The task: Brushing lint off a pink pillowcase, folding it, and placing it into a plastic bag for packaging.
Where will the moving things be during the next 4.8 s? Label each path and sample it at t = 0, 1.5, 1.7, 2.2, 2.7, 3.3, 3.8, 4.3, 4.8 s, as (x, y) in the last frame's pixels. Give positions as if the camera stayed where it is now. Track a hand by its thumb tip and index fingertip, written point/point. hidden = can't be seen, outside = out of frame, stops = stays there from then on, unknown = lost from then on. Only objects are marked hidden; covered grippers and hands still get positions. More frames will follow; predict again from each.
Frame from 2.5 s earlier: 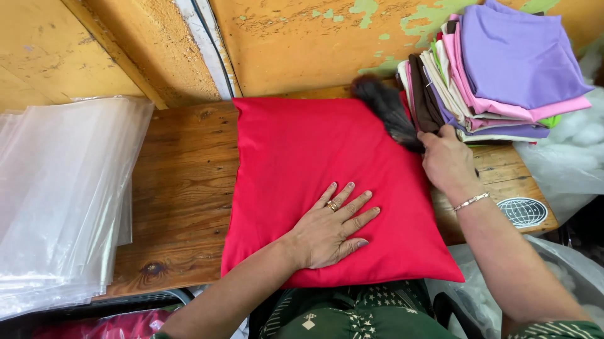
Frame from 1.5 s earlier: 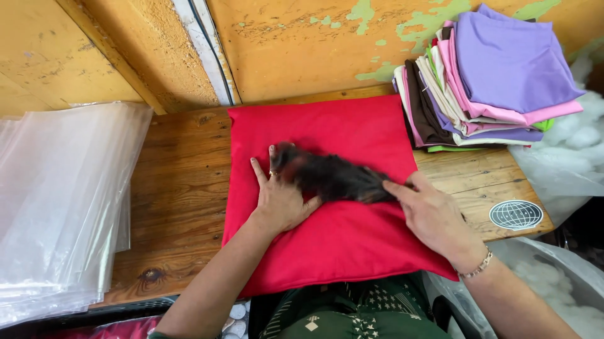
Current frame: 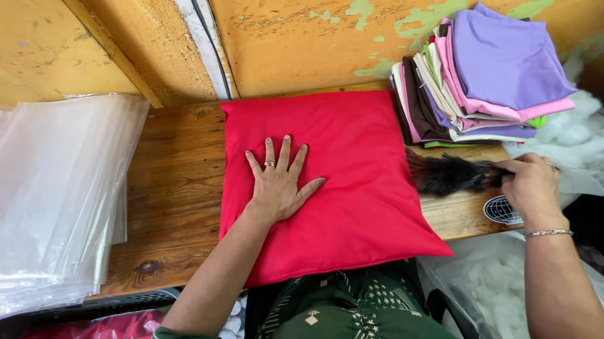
black feather duster: (458, 175) (422, 176) stops
clear plastic zip bag: (68, 188) (68, 188) (68, 188) (68, 188) (68, 188) (63, 187) (106, 179) (128, 173) (141, 171)
left hand: (323, 180)/(305, 145) (275, 169)/(251, 141) (351, 219)/(342, 180) (306, 199)/(286, 167) (246, 194)/(231, 184) (71, 219)/(33, 228) (110, 197)/(99, 190) (104, 191)/(37, 192) (101, 177)/(78, 180)
right hand: (511, 177)/(496, 165) (366, 194)/(380, 161) (329, 244)/(333, 197) (358, 234)/(364, 187) (360, 240)/(356, 199) (326, 237)/(310, 204) (321, 239)/(303, 206) (331, 243)/(313, 212) (293, 244)/(278, 208)

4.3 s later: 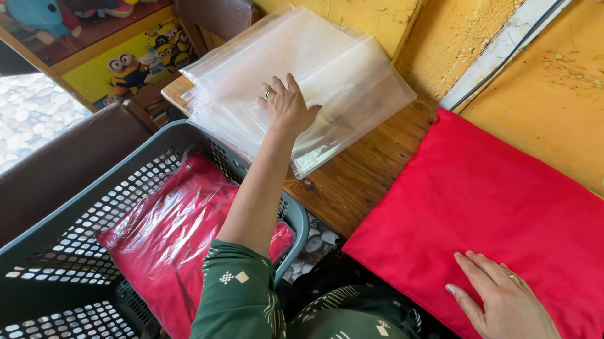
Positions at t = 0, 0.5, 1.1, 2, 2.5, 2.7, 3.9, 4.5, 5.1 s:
red pillow: (486, 231) (486, 231) (486, 231) (486, 231) (486, 231) (486, 231) (506, 259) (568, 273) outside
clear plastic zip bag: (335, 105) (356, 112) (411, 151) (427, 147) (403, 171) (393, 169) (389, 159) (406, 164) (402, 182)
left hand: (319, 106)/(287, 75) (341, 97)/(328, 88) (420, 198)/(424, 178) (331, 70)/(347, 54) (501, 194)/(462, 186) (500, 212)/(469, 202) (462, 215)/(463, 191) (479, 196)/(504, 182) (489, 242)/(524, 230)
right hand: (453, 293)/(458, 255) (447, 266)/(451, 227) (429, 166)/(429, 174) (480, 207)/(479, 218) (467, 207)/(463, 221) (454, 225)/(455, 233) (509, 236)/(540, 216) (575, 284)/(600, 257) outside

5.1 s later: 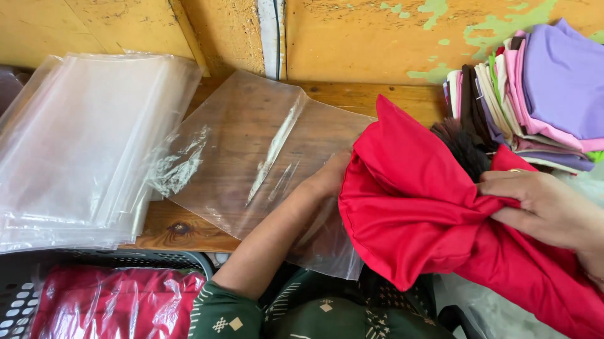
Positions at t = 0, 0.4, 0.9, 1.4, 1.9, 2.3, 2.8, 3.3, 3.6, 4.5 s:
red pillow: (458, 212) (461, 219) (466, 197) (447, 188) (440, 190) (438, 181) (426, 192) (424, 185) (414, 189) (417, 180)
clear plastic zip bag: (269, 169) (281, 155) (285, 149) (292, 129) (285, 129) (286, 129) (263, 138) (269, 160) (263, 156) (288, 117)
left hand: (358, 176)/(375, 151) (360, 139)/(363, 144) (372, 176)/(387, 170) (349, 191)/(352, 168) (350, 192)/(341, 158) (348, 198)/(345, 158) (364, 192)/(369, 153) (382, 140)/(363, 109) (352, 102)/(337, 100) (400, 138)/(392, 104)
right hand: (488, 209)/(480, 207) (467, 208)/(456, 207) (474, 161)/(461, 142) (457, 165)/(443, 116) (409, 172)/(388, 155) (422, 165)/(398, 144) (381, 184)/(380, 186) (402, 179)/(397, 182) (390, 194)/(385, 196) (431, 192)/(485, 120)

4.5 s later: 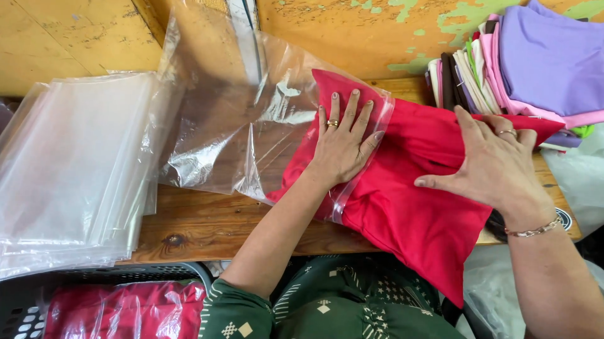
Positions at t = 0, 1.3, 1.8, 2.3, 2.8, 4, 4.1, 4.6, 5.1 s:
red pillow: (401, 174) (370, 163) (340, 153) (321, 153) (342, 159) (372, 159) (389, 163) (334, 137) (354, 160)
clear plastic zip bag: (269, 122) (261, 117) (260, 121) (271, 122) (282, 133) (339, 168) (360, 166) (329, 151) (350, 169)
left hand: (380, 134)/(370, 101) (382, 136)/(366, 114) (379, 124)/(360, 99) (403, 145)/(401, 143) (368, 142)/(373, 114) (459, 153)/(440, 102) (446, 169)/(429, 111) (432, 177)/(416, 126) (391, 152)/(372, 109)
right hand: (414, 185)/(461, 109) (432, 158)/(483, 99) (408, 189)/(404, 175) (398, 187)/(393, 182) (430, 178)/(435, 165) (464, 160)/(469, 146) (501, 183)/(499, 156) (372, 219)/(368, 195) (424, 224)/(420, 208)

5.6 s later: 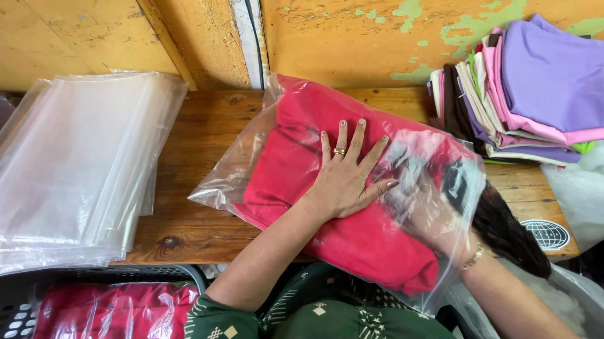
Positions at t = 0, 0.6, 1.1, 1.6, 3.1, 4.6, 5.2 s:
red pillow: (344, 179) (316, 166) (309, 160) (307, 163) (303, 164) (303, 164) (310, 181)
clear plastic zip bag: (344, 184) (339, 175) (327, 177) (326, 176) (321, 173) (317, 172) (338, 184)
left hand: (394, 183)/(385, 138) (379, 186)/(359, 143) (398, 204)/(381, 157) (362, 176)/(347, 145) (362, 146)/(356, 123) (373, 160)/(362, 131) (395, 185)/(379, 147)
right hand: (381, 211)/(376, 183) (377, 205)/(368, 172) (340, 260)/(338, 222) (339, 252)/(330, 208) (348, 187)/(350, 149) (377, 165)/(377, 135) (412, 194)/(409, 179)

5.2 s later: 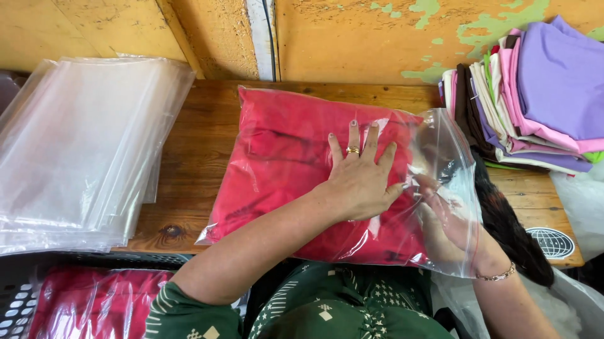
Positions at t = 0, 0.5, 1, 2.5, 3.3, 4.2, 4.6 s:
red pillow: (316, 174) (320, 177) (318, 176) (322, 164) stops
clear plastic zip bag: (344, 179) (333, 179) (337, 177) (335, 169) stops
left hand: (403, 183)/(390, 144) (400, 173)/(393, 131) (393, 165)/(381, 128) (362, 126)/(360, 98) (316, 109)/(274, 90) (318, 110)/(275, 93) (326, 110)/(283, 93)
right hand: (419, 194)/(417, 178) (384, 209)/(379, 184) (460, 174)/(429, 173) (363, 117)/(378, 95) (362, 122)/(385, 100) (361, 123)/(382, 104) (365, 126)/(383, 108)

